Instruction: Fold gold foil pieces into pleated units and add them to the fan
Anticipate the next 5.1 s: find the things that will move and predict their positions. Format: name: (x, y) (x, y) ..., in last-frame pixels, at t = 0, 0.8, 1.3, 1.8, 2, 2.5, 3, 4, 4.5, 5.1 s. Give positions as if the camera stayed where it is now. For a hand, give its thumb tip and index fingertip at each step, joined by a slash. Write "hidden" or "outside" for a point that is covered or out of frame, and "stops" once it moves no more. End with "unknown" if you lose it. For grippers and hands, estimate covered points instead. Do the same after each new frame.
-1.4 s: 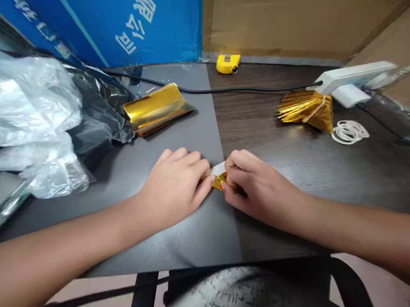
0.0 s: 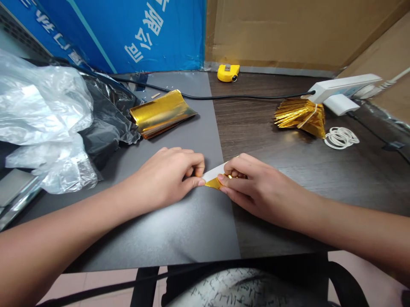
small folded gold foil piece with white backing: (217, 177) (229, 177) (229, 174) (224, 176) (224, 195) (226, 221) (223, 182) (223, 180) (222, 180) (223, 184)
left hand: (204, 181)/(196, 179) (215, 201)/(216, 188) (214, 201)/(211, 191) (215, 216)/(217, 198) (221, 255)/(214, 219) (233, 257)/(209, 262) (225, 213)/(221, 211) (222, 204)/(219, 206) (221, 203)/(217, 204) (211, 175)/(215, 170)
right hand: (224, 184)/(230, 193) (240, 200)/(228, 201) (239, 205)/(224, 195) (234, 192)/(233, 195) (236, 215)/(234, 214) (238, 246)/(252, 240) (234, 206)/(227, 211) (237, 222)/(227, 220) (236, 224)/(228, 220) (244, 226)/(240, 217)

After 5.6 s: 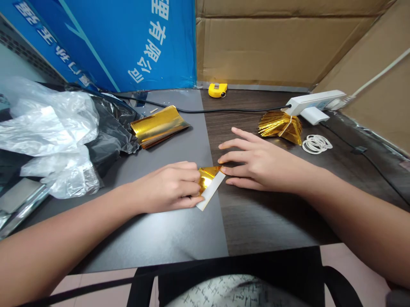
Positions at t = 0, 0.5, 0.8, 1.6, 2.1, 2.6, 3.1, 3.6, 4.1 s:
small folded gold foil piece with white backing: (208, 183) (206, 186) (206, 186) (209, 219) (208, 220) (203, 198) stops
left hand: (203, 200)/(194, 200) (208, 203)/(215, 170) (208, 202)/(214, 172) (215, 240)/(223, 205) (216, 242)/(221, 205) (208, 213)/(211, 188) (206, 214)/(210, 187) (206, 218)/(210, 189) (206, 217)/(208, 191)
right hand: (228, 182)/(224, 176) (224, 177)/(214, 168) (224, 177)/(217, 172) (214, 260)/(233, 246) (214, 248)/(233, 256) (214, 218)/(215, 221) (214, 220)/(215, 222) (213, 219)/(217, 221) (211, 217)/(216, 219)

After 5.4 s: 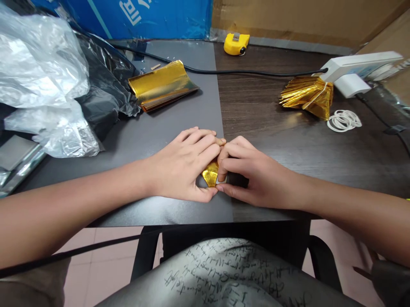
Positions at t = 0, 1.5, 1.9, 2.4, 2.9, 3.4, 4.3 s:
small folded gold foil piece with white backing: (212, 171) (217, 173) (224, 193) (223, 202) (222, 197) (222, 196) (221, 199)
left hand: (215, 188)/(219, 157) (196, 186)/(199, 188) (203, 229)/(202, 208) (200, 218)/(206, 217) (199, 203)/(193, 204) (199, 201)/(193, 206) (208, 226)/(204, 214)
right hand: (220, 184)/(224, 184) (246, 193)/(239, 183) (256, 223)/(247, 208) (253, 226)/(247, 211) (249, 205)/(250, 210) (248, 202)/(252, 204) (241, 225)/(243, 211)

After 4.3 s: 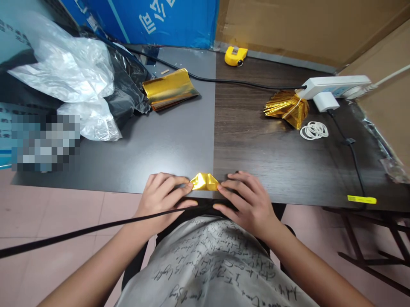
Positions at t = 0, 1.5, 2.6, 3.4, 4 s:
small folded gold foil piece with white backing: (204, 182) (264, 91) hidden hidden hidden
banded fan of pleated gold foil units: (288, 107) (288, 107) (287, 100) (281, 102) (274, 103)
left hand: (193, 200)/(191, 190) (263, 82)/(249, 91) (266, 112)/(268, 109) (264, 111)/(257, 112) (261, 107)/(251, 110)
right hand: (217, 201)/(219, 190) (285, 87)/(271, 93) (277, 112)/(280, 89) (276, 111)/(273, 109) (273, 114)/(265, 108)

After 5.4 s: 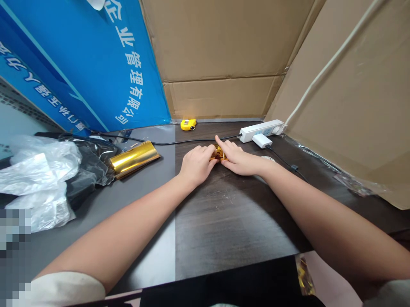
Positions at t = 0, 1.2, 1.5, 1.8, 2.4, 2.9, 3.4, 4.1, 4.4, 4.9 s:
left hand: (214, 160)/(212, 156) (215, 159)/(216, 158) (218, 159)/(220, 158) (219, 158)/(219, 157) (221, 157)/(219, 159) (221, 158)/(218, 157) (224, 164)/(220, 149) (222, 160)/(215, 142) (221, 160)/(215, 143) (223, 159)/(221, 145)
right hand: (221, 160)/(213, 138) (224, 160)/(218, 141) (227, 162)/(217, 140) (227, 163)/(217, 140) (225, 158)/(218, 150) (224, 161)/(219, 138) (228, 159)/(222, 142) (226, 155)/(228, 152) (227, 153)/(228, 153) (228, 151)/(229, 153)

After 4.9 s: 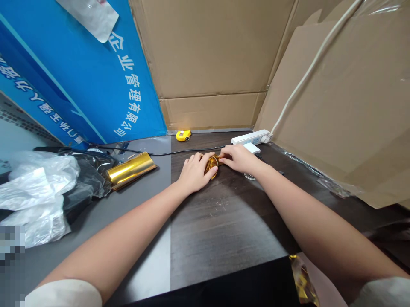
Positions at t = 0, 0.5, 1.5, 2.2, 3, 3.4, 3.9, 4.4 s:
left hand: (216, 167)/(214, 155) (210, 159)/(211, 158) (206, 159)/(205, 163) (205, 155)/(206, 157) (208, 166)/(198, 170) (209, 174)/(197, 177) (211, 173)/(203, 176) (213, 170)/(200, 174)
right hand: (221, 159)/(222, 162) (215, 161)/(206, 153) (215, 164)/(204, 155) (213, 165)/(202, 162) (213, 172)/(202, 153) (213, 174)/(203, 150) (215, 171)/(207, 147) (215, 172)/(207, 147)

